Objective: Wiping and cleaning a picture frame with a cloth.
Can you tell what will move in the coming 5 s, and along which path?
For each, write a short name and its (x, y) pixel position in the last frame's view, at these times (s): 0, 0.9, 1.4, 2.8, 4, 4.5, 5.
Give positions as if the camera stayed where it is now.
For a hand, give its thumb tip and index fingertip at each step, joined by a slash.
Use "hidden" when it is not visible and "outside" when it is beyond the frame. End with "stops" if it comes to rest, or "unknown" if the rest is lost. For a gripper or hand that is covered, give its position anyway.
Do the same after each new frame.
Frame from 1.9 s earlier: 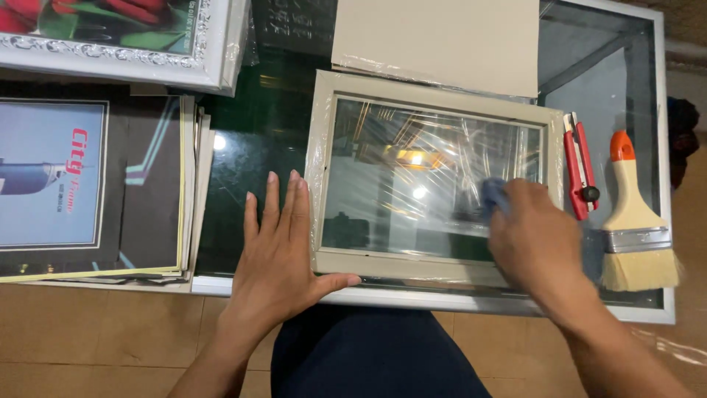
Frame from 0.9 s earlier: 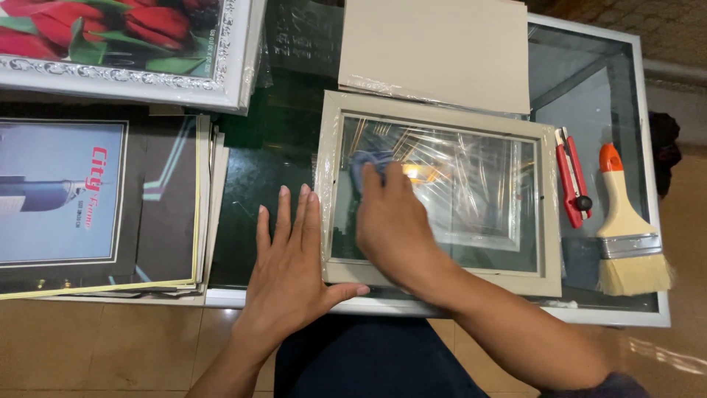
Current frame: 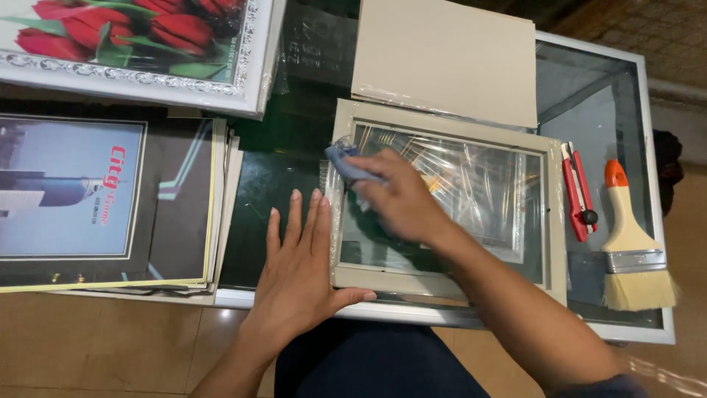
blue denim cloth: (349, 164) (360, 244) (371, 134) (372, 139) (455, 238) (470, 238) (449, 268)
left hand: (375, 296)/(325, 200) (371, 297)/(325, 200) (380, 297)/(346, 208) (374, 299)/(328, 204) (454, 250)/(457, 228) (460, 274)/(447, 224) (431, 249)/(427, 223)
right hand: (370, 176)/(355, 153) (384, 283)/(347, 264) (370, 177)/(364, 142) (384, 174)/(364, 153) (477, 243)/(483, 221) (517, 214)/(512, 215) (511, 296)/(484, 281)

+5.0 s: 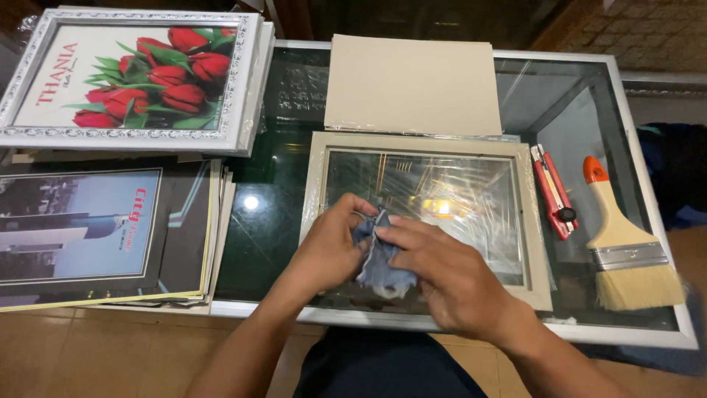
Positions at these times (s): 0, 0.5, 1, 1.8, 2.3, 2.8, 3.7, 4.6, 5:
blue denim cloth: (382, 256) (446, 202) (400, 212) (389, 177) (435, 188) (434, 194) (489, 145) (416, 226) (411, 175)
left hand: (380, 244)/(375, 221) (394, 283)/(389, 251) (331, 232)/(353, 195) (387, 164)/(391, 158) (403, 187)/(407, 173) (400, 193)/(414, 180) (426, 261)/(407, 191) (422, 215)/(426, 195) (413, 196)/(426, 196)
right hand: (415, 271)/(397, 261) (527, 137)/(511, 119) (560, 155)/(563, 139) (488, 268)/(464, 245) (464, 200)/(470, 176) (491, 210)/(467, 202) (535, 154)/(565, 93) (452, 220)/(466, 211) (430, 204)/(436, 211)

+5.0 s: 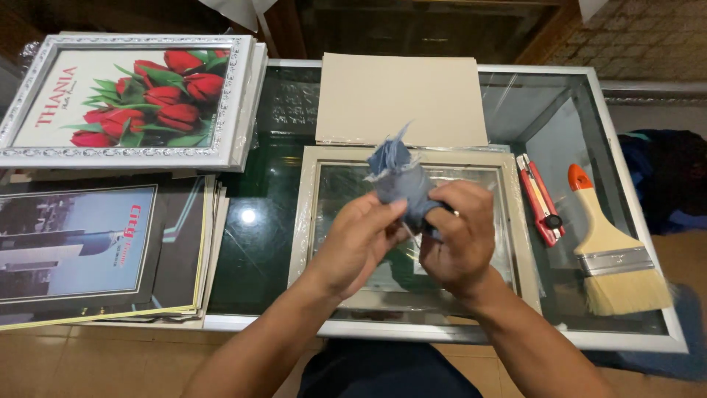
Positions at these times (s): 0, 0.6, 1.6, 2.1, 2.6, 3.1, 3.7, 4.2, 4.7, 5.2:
blue denim cloth: (402, 184) (342, 164) (461, 175) (471, 182) (470, 191) (453, 197) (468, 192) (452, 210) (485, 187) (322, 205)
left hand: (405, 204)/(418, 203) (343, 176)/(325, 172) (456, 172)/(449, 152) (465, 202)/(455, 149) (446, 199)/(410, 155) (450, 206)/(446, 160) (452, 213)/(448, 185) (434, 258)/(455, 167) (349, 307)/(302, 213) (352, 315)/(298, 217)
right hand: (420, 211)/(427, 218) (505, 172)/(515, 168) (484, 190)/(473, 154) (470, 206)/(486, 176) (487, 205)/(504, 186) (469, 215)/(474, 201) (491, 198)/(495, 193) (452, 214)/(450, 192) (488, 197)/(505, 185) (336, 210)/(327, 197)

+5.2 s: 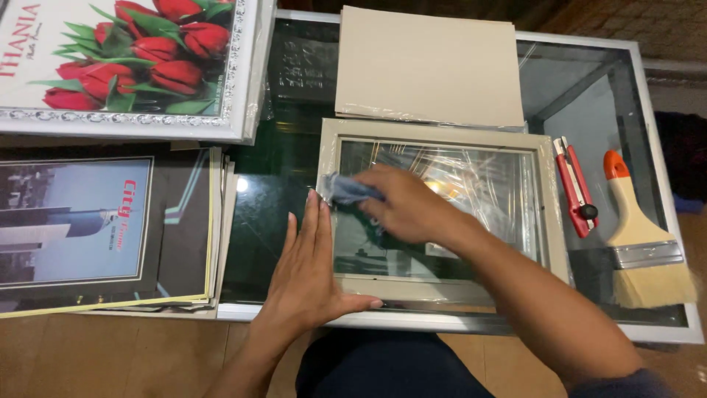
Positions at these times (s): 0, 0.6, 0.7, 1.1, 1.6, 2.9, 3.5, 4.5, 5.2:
blue denim cloth: (351, 191) (387, 252) (427, 235) (421, 255) (429, 231) (385, 141) hidden (553, 245) (375, 215)
left hand: (380, 309)/(326, 204) (382, 312)/(323, 200) (383, 313)/(324, 197) (390, 237)/(438, 255) (413, 236)/(414, 203) (378, 156)/(375, 153) (508, 168)/(505, 160) (521, 267)/(530, 262) (378, 236)/(385, 205)
right hand: (368, 197)/(356, 182) (409, 262)/(385, 234) (431, 246)/(422, 221) (427, 258)/(414, 234) (445, 280)/(445, 218) (552, 179)/(551, 173) (549, 173)/(552, 163) (548, 175)/(552, 159) (538, 182)/(560, 147)

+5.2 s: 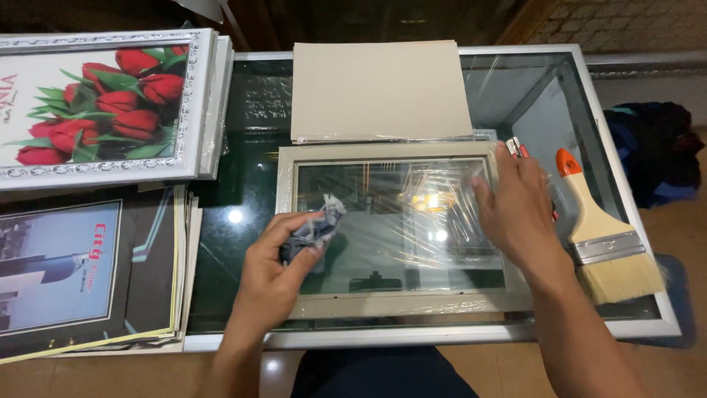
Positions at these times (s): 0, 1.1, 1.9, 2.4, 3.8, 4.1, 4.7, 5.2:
blue denim cloth: (314, 230) (496, 183) (488, 181) (311, 171) (387, 210) (400, 173) (311, 243) (322, 288)
left hand: (318, 250)/(323, 220) (284, 255)/(258, 217) (330, 326)/(262, 235) (334, 325)/(269, 240) (334, 321)/(271, 236) (335, 323)/(274, 238) (334, 321)/(273, 237) (288, 304)/(284, 233)
right hand: (475, 187)/(495, 152) (500, 193)/(518, 188) (475, 183)/(492, 186) (325, 189)/(319, 170) (385, 206)/(381, 196) (410, 190)/(411, 192) (327, 265)/(306, 241) (331, 295)/(334, 275)

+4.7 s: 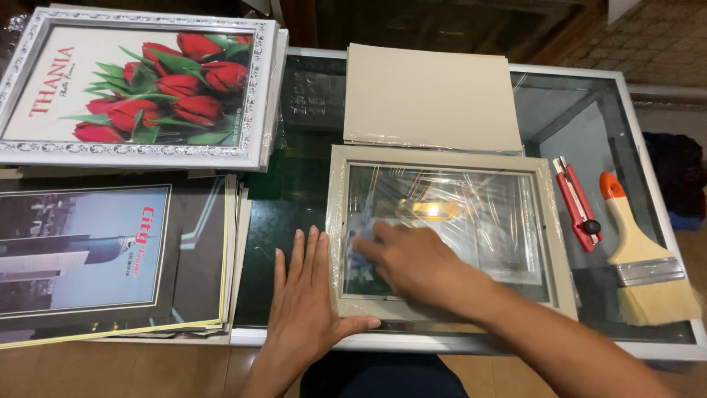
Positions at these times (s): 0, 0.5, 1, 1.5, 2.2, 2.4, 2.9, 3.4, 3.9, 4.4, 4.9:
blue denim cloth: (360, 243) (399, 290) (429, 314) (354, 187) (430, 168) (471, 171) (506, 217) (546, 269) (477, 245) (480, 299) (450, 241)
beige plastic-wrapped picture frame: (446, 233) (446, 233) (446, 233) (433, 229) (424, 235) (423, 235) (421, 231) (425, 232) (455, 237) stops
left hand: (379, 323)/(324, 236) (382, 305)/(362, 233) (413, 314)/(455, 276) (351, 177)/(340, 170) (422, 183)/(420, 182) (463, 186)/(460, 184) (519, 185)/(517, 177) (519, 275)/(523, 271) (470, 239)/(465, 211) (431, 282)/(384, 219) (385, 331)/(332, 243)
right hand: (377, 266)/(354, 242) (402, 297)/(402, 278) (439, 305)/(450, 258) (525, 195)/(539, 176) (535, 188)/(537, 176) (536, 189)/(539, 175) (534, 192)/(538, 174) (534, 193)/(541, 176) (510, 256)/(506, 195) (482, 301)/(472, 276) (455, 260)/(456, 248)

